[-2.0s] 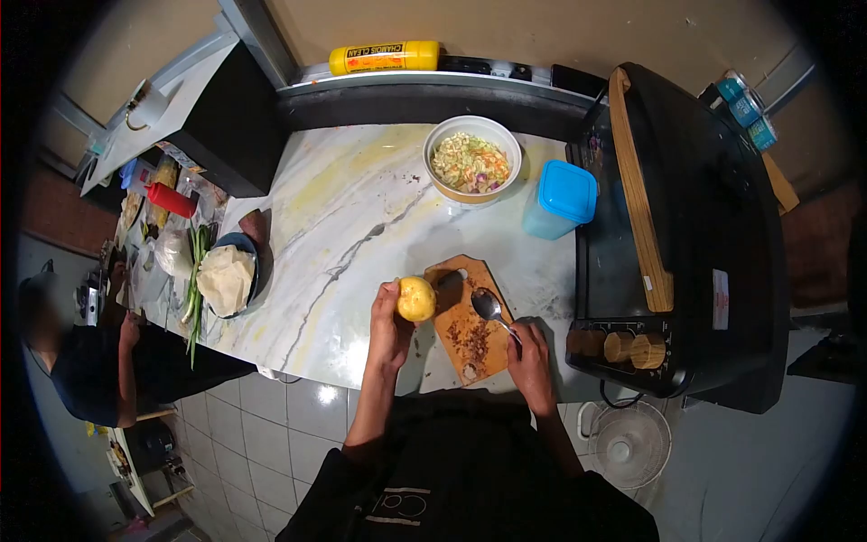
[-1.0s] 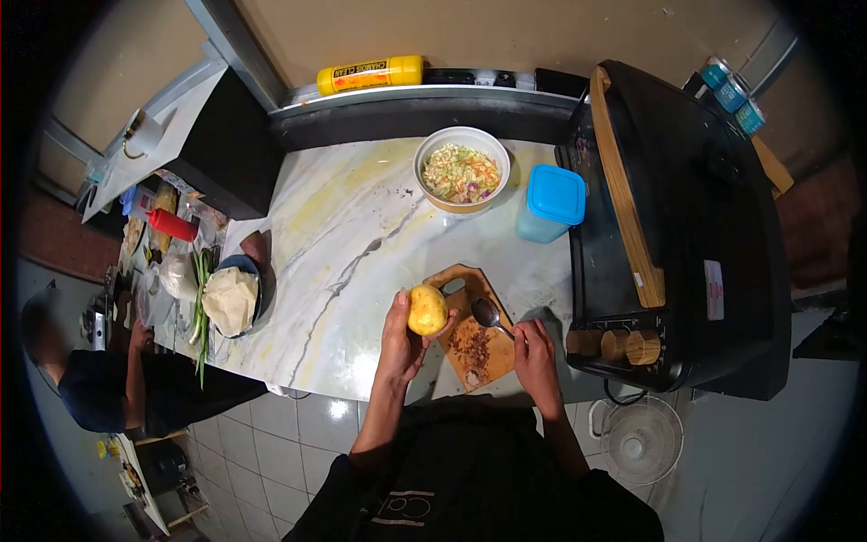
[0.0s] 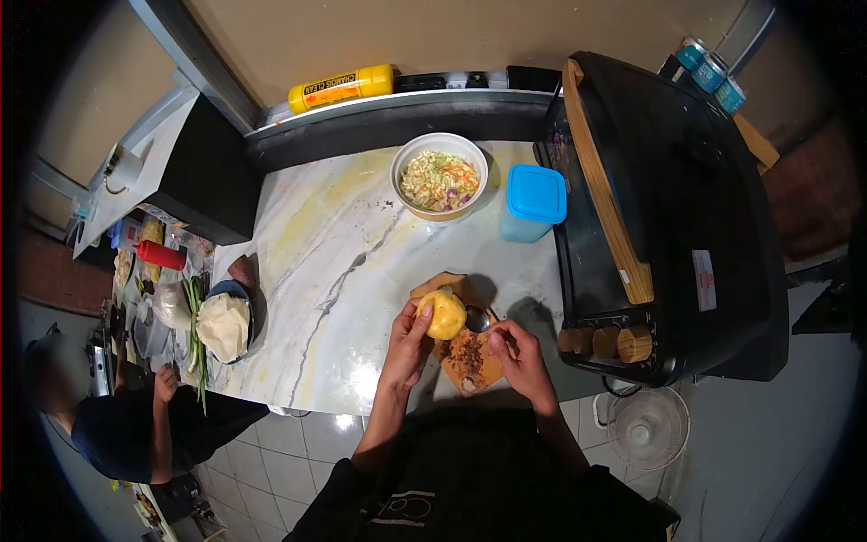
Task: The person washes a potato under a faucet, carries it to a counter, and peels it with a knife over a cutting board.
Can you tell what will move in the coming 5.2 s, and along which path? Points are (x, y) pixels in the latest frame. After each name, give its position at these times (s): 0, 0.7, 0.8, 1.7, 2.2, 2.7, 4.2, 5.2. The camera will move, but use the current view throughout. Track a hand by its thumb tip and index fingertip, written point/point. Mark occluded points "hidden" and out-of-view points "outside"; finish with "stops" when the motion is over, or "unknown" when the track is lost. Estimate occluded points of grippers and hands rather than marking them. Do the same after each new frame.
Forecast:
yellow potato: (443, 314) (442, 329) (440, 330) (436, 350) (432, 367) (438, 366) (431, 340) (432, 370)
left hand: (426, 304)/(437, 298) (419, 315)/(432, 310) (418, 317)/(431, 310) (414, 336)/(434, 318) (395, 346)/(450, 339) (408, 335)/(455, 340) (408, 324)/(446, 319) (430, 364)/(417, 348)
right hand: (490, 337)/(491, 333) (474, 340)/(474, 355) (476, 343)/(477, 358) (447, 383)/(458, 343) (455, 388)/(469, 355) (458, 373)/(459, 362) (476, 357)/(473, 347) (450, 363)/(460, 363)

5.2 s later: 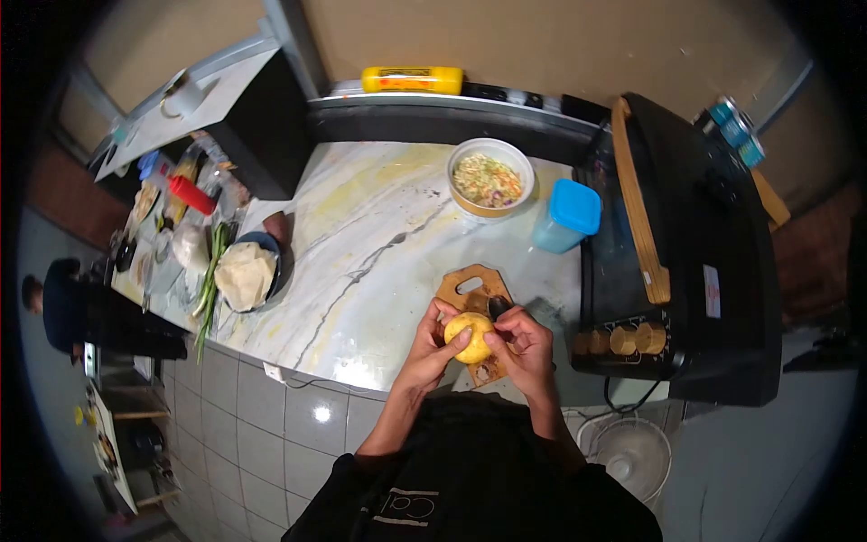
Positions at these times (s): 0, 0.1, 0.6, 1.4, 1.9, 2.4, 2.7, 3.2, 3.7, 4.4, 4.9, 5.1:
yellow potato: (469, 337) (466, 343) (440, 389) (394, 470) (300, 504) (210, 450) (159, 387) (137, 326) (122, 330) (112, 317) (143, 332) (192, 374)
large kitchen knife: hidden hidden hidden (146, 281) (146, 281) (146, 281) (146, 281) (146, 281) (150, 270) (131, 277) (163, 356) (196, 416)
left hand: (469, 330)/(457, 315) (462, 334)/(453, 320) (430, 371)/(438, 365) (408, 464)/(398, 459) (285, 490)/(292, 486) (203, 438)/(210, 437) (155, 375)/(158, 373) (134, 308)/(142, 312) (123, 324)/(129, 330) (109, 311)/(118, 321) (142, 316)/(149, 327) (188, 357)/(198, 370)
right hand: (488, 332)/(496, 335) (487, 326)/(495, 335) (475, 344)/(480, 354) (441, 443)/(439, 441) (329, 484)/(329, 479) (231, 405)/(231, 402) (143, 323)/(144, 319) (137, 264)/(139, 265) (144, 292)/(151, 291) (126, 293)/(129, 300) (152, 375)/(155, 373) (183, 433)/(185, 428)

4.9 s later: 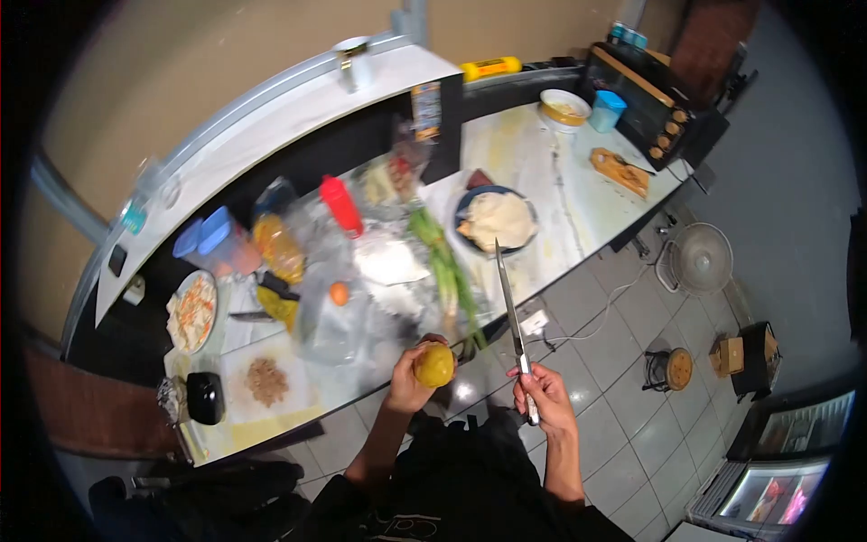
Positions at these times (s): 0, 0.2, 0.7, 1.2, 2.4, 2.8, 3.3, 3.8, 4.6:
yellow potato: (433, 366) (536, 336) (627, 275) (656, 183) (636, 142) (642, 138) (640, 142) (641, 140) (648, 127)
large kitchen knife: (516, 332) (607, 325) (681, 290) (683, 205) (638, 138) (642, 139) stops
left hand: (419, 344)/(443, 345) (524, 320)/(540, 324) (620, 260)/(625, 265) (646, 174)/(650, 175) (625, 132)/(626, 133) (633, 129)/(633, 132) (632, 133)/(628, 136) (633, 130)/(629, 134) (669, 134)/(633, 125)
right hand: (521, 375)/(511, 378) (611, 367)/(601, 370) (686, 311)/(680, 327) (698, 217)/(698, 238) (659, 141)/(663, 150) (661, 142)/(666, 146) (661, 145)/(663, 147) (662, 149)/(663, 150) (665, 142)/(662, 146)

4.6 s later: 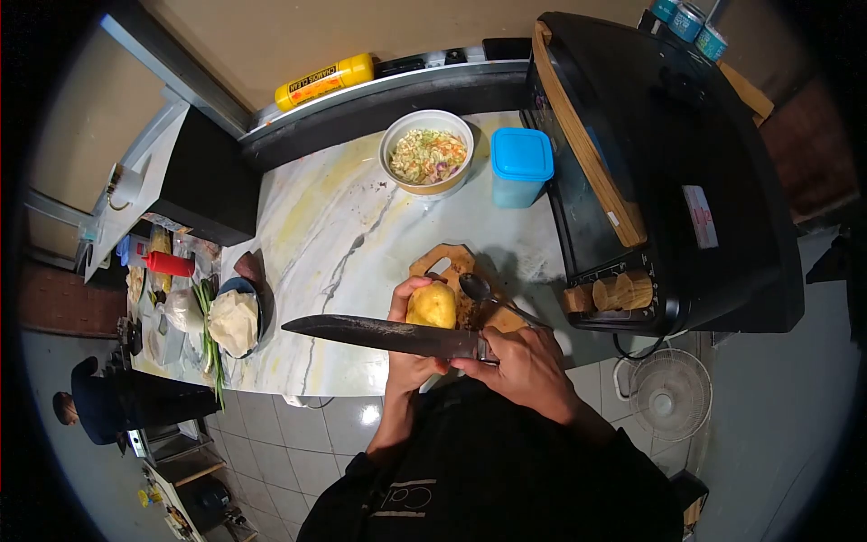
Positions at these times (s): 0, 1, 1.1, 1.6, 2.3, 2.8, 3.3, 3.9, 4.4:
yellow potato: (431, 309) (429, 318) (429, 318) (428, 316) (427, 324) (427, 333) (418, 339) (421, 339) (429, 330)
large kitchen knife: (404, 337) (402, 349) (402, 347) (402, 341) (403, 345) (406, 357) (404, 358) (409, 345) (473, 291)
left hand: (448, 370)/(421, 278) (453, 381)/(426, 288) (451, 380)/(426, 288) (452, 376)/(424, 288) (454, 372)/(423, 296) (458, 385)/(428, 304) (451, 377)/(424, 316) (446, 391)/(426, 308) (448, 368)/(436, 300)
right hand: (454, 366)/(490, 347) (455, 378)/(481, 343) (455, 375)/(486, 347) (455, 372)/(486, 344) (457, 372)/(491, 346) (457, 380)/(489, 353) (453, 381)/(487, 352) (461, 368)/(488, 349) (508, 319)/(518, 373)

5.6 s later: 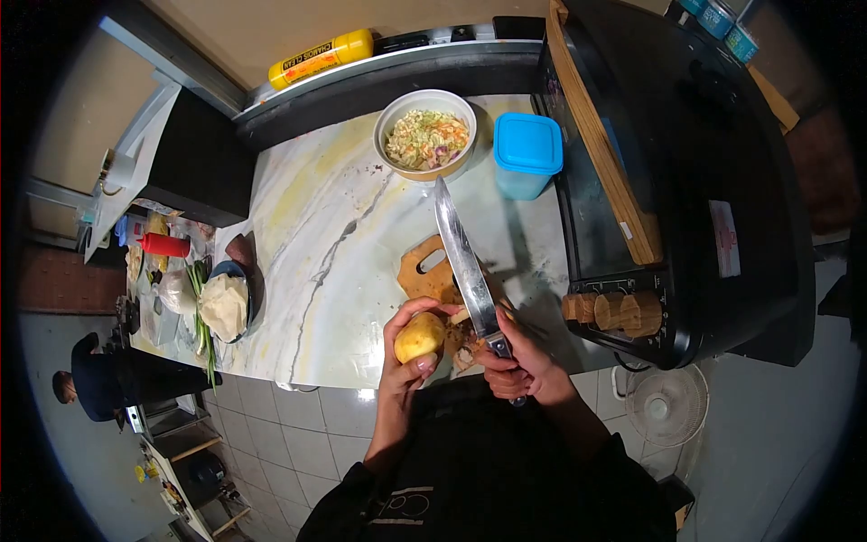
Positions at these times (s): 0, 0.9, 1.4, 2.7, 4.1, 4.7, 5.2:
yellow potato: (420, 337) (417, 333) (423, 331) (425, 351) stops
large kitchen knife: (474, 287) (453, 293) (405, 349) (412, 380) (410, 373) (413, 366) (407, 376)
left hand: (429, 360)/(433, 299) (435, 351)/(426, 300) (437, 393)/(428, 296) (455, 415)/(434, 319) (461, 405)/(442, 336) (463, 397)/(442, 337) (448, 414)/(431, 323)
right hand: (501, 307)/(516, 365) (481, 324)/(491, 373) (452, 379)/(478, 366) (457, 397)/(493, 380) (457, 398)/(493, 374) (459, 395)/(495, 374) (453, 402)/(493, 380)

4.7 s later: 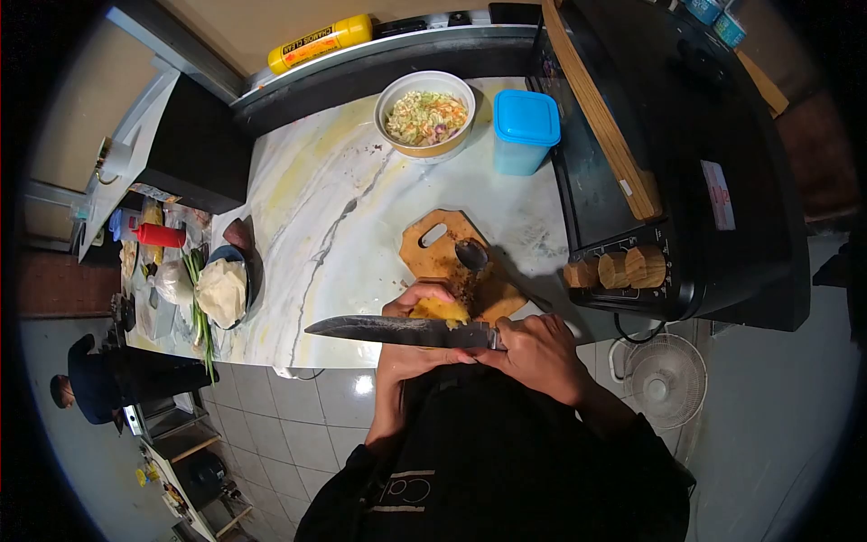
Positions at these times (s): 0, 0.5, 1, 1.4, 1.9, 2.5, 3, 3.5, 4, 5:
large kitchen knife: (421, 332) (416, 342) (414, 339) (413, 337) (416, 340) (414, 341) (416, 339) (410, 334) (407, 333) (406, 342)
left hand: (475, 359)/(451, 299) (462, 375)/(440, 286) (463, 374)/(435, 280) (463, 368)/(436, 287) (460, 372)/(434, 285) (465, 364)/(441, 302) (465, 361)/(434, 279) (470, 351)/(431, 268) (455, 365)/(432, 271) (454, 376)/(437, 278)

